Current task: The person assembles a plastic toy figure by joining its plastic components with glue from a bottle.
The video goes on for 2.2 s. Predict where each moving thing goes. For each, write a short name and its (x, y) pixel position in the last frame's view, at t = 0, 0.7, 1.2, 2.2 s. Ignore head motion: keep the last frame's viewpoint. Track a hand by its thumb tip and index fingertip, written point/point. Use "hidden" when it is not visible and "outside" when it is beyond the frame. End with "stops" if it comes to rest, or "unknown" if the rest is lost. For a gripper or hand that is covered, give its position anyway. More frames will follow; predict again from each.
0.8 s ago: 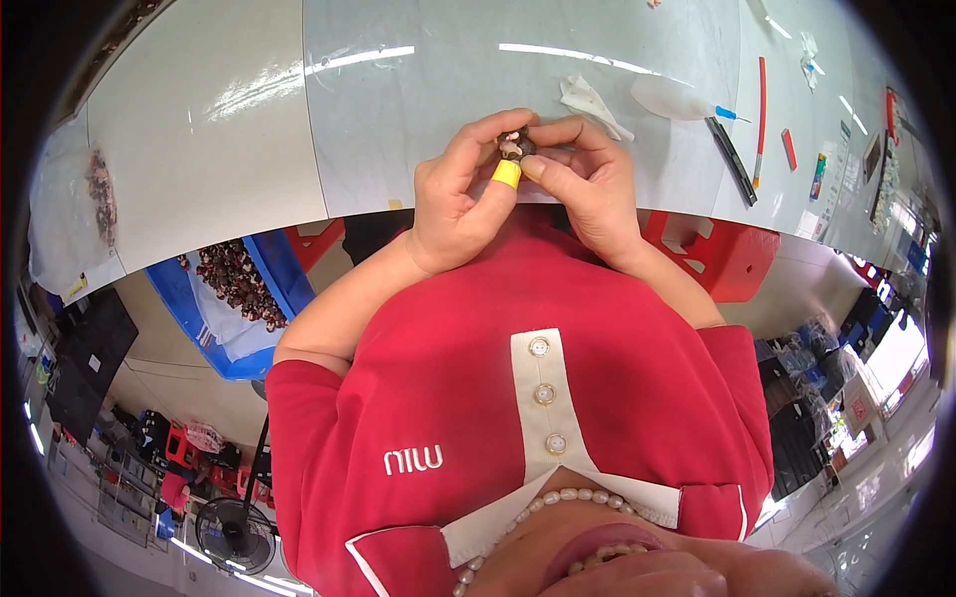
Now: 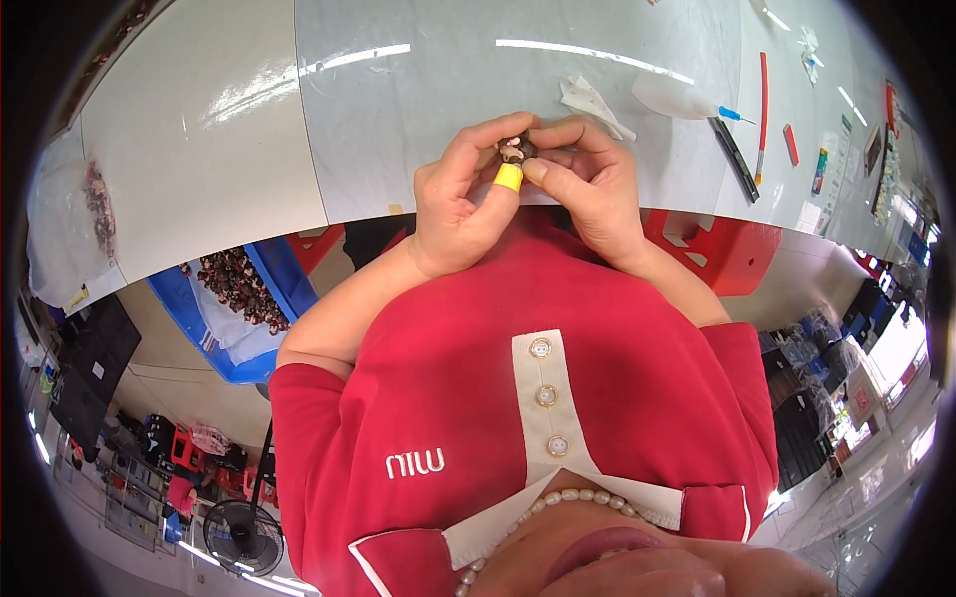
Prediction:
small brown plastic toy figure: (515, 151) (550, 148) (541, 119) (540, 108)
left hand: (502, 177)/(523, 120) (542, 165)/(553, 123) (540, 150)/(549, 105) (541, 136)/(553, 91)
right hand: (533, 162)/(532, 139) (562, 157)/(559, 140) (556, 129)/(554, 112) (557, 118)/(554, 102)

